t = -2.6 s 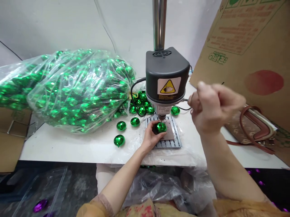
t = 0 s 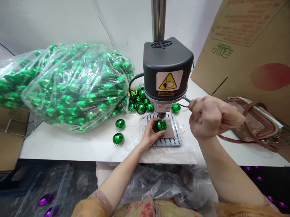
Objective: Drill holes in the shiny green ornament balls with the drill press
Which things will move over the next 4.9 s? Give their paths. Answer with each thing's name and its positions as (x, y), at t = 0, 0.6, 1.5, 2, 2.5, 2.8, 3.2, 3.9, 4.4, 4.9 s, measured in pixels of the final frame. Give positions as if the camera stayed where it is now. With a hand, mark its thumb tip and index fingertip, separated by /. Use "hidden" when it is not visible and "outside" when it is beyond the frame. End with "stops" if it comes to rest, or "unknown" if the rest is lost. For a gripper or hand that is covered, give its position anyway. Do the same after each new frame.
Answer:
drill press feed lever: (190, 102) (190, 98) (190, 92) (191, 92) (191, 91) (190, 91) (190, 98) (189, 104) (190, 91) (189, 91)
shiny green ornament ball: (162, 125) (162, 125) (188, 175) stops
shiny green ornament ball: (118, 138) (118, 138) (122, 137) (156, 122) (160, 123) (161, 125) (161, 124) (161, 125) (158, 133) (153, 171)
left hand: (167, 130)/(160, 120) (167, 129)/(159, 120) (128, 137)/(124, 131) (158, 124)/(152, 118) (162, 128)/(159, 118) (164, 131)/(160, 120) (164, 131)/(160, 121) (164, 130)/(160, 121) (163, 138)/(157, 129) (125, 128)/(121, 121)

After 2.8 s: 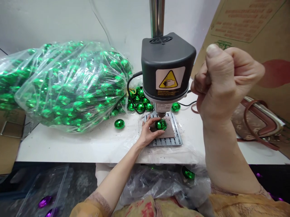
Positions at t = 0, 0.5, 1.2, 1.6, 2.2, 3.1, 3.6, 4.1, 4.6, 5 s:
drill press feed lever: (192, 90) (192, 97) (190, 103) (192, 89) (191, 89) (194, 90) (193, 92) (191, 101) (190, 102) (190, 104)
shiny green ornament ball: (161, 125) (161, 124) (161, 125) (158, 134) (154, 174) hidden hidden hidden hidden hidden
shiny green ornament ball: (119, 124) (119, 124) (119, 124) (119, 124) (119, 125) (159, 124) (162, 125) stops
left hand: (164, 130)/(160, 120) (164, 130)/(160, 120) (164, 130)/(159, 120) (164, 138)/(156, 129) (124, 128)/(120, 121) (163, 129)/(159, 118) (166, 131)/(161, 119) stops
right hand: (210, 48)/(210, 81) (213, 75)/(219, 107) (198, 115)/(209, 127) (201, 45)/(211, 75) (205, 46)/(210, 77) (208, 44)/(211, 78) (209, 54)/(211, 87) (206, 97)/(212, 119) (199, 114)/(209, 126) (196, 112)/(207, 128)

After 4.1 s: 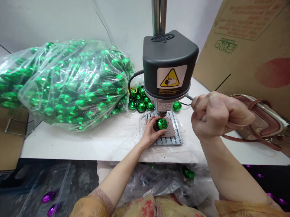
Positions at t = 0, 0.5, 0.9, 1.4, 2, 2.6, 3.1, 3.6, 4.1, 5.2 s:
drill press feed lever: (192, 99) (192, 101) (192, 103) (194, 89) (194, 89) (194, 88) (196, 88) (196, 88) (194, 97) (191, 105)
shiny green ornament ball: (162, 124) (161, 124) (161, 126) (167, 177) hidden hidden hidden hidden hidden hidden
shiny green ornament ball: (141, 107) (141, 107) (141, 107) (141, 107) (140, 107) (148, 125) (157, 121) (162, 124) stops
left hand: (167, 129)/(162, 118) (166, 129)/(162, 118) (167, 129)/(162, 118) (168, 172)/(168, 160) (138, 112)/(144, 105) (147, 125)/(144, 118) (159, 123)/(156, 115) (166, 128)/(161, 118) stops
right hand: (208, 96)/(214, 118) (200, 113)/(210, 125) (198, 111)/(208, 127) (206, 51)/(212, 81) (209, 49)/(212, 80) (209, 44)/(211, 78) (211, 38)/(212, 76) (213, 36)/(214, 76) (212, 83)/(218, 110) (193, 117)/(204, 130)

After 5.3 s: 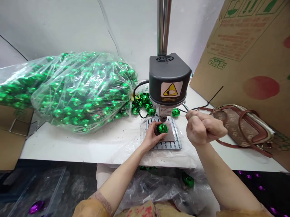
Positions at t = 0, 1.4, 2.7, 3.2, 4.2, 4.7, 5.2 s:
drill press feed lever: (188, 110) (189, 100) (190, 100) (191, 100) (189, 107) (189, 109) (189, 101)
shiny green ornament ball: (135, 110) (135, 110) (156, 127) (161, 128) (163, 128) (162, 128) (161, 130)
left hand: (167, 134)/(162, 124) (134, 132)/(137, 134) (157, 127)/(152, 123) (164, 131)/(158, 124) (167, 132)/(161, 124) (167, 132)/(161, 124) (166, 133)/(159, 126)
right hand: (191, 117)/(201, 132) (198, 77)/(204, 99) (201, 75)/(203, 99) (202, 73)/(204, 99) (199, 108)/(204, 124) (193, 115)/(203, 128) (198, 80)/(204, 101)

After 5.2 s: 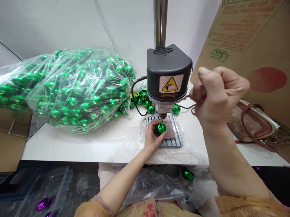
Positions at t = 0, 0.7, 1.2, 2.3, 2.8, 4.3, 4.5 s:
drill press feed lever: (190, 96) (189, 95) (189, 96) (193, 95) (193, 95) (190, 104) (189, 106)
shiny green ornament ball: (151, 109) (151, 109) (144, 104) (158, 125) (163, 125) stops
left hand: (166, 131)/(159, 124) (138, 106)/(137, 105) (148, 106)/(144, 100) (161, 128)/(159, 119) (166, 129)/(162, 120) stops
right hand: (200, 72)/(207, 96) (204, 69)/(207, 94) (203, 70)/(207, 94) (208, 68)/(209, 94) (207, 69)/(209, 95) (195, 113)/(205, 125) (192, 116)/(203, 128)

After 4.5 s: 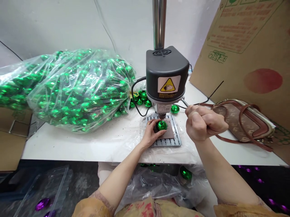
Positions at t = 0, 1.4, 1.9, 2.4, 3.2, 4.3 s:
drill press feed lever: (187, 106) (190, 101) (191, 100) (196, 100) (191, 102) (192, 100)
shiny green ornament ball: (175, 109) (175, 109) (185, 123) (197, 140) (153, 128) (162, 126)
left hand: (165, 130)/(161, 121) (174, 186)/(181, 186) unknown
right hand: (190, 116)/(200, 128) (202, 71)/(205, 94) (201, 73)/(204, 98) (203, 72)/(205, 96) (201, 76)/(204, 100) (203, 77)/(205, 100)

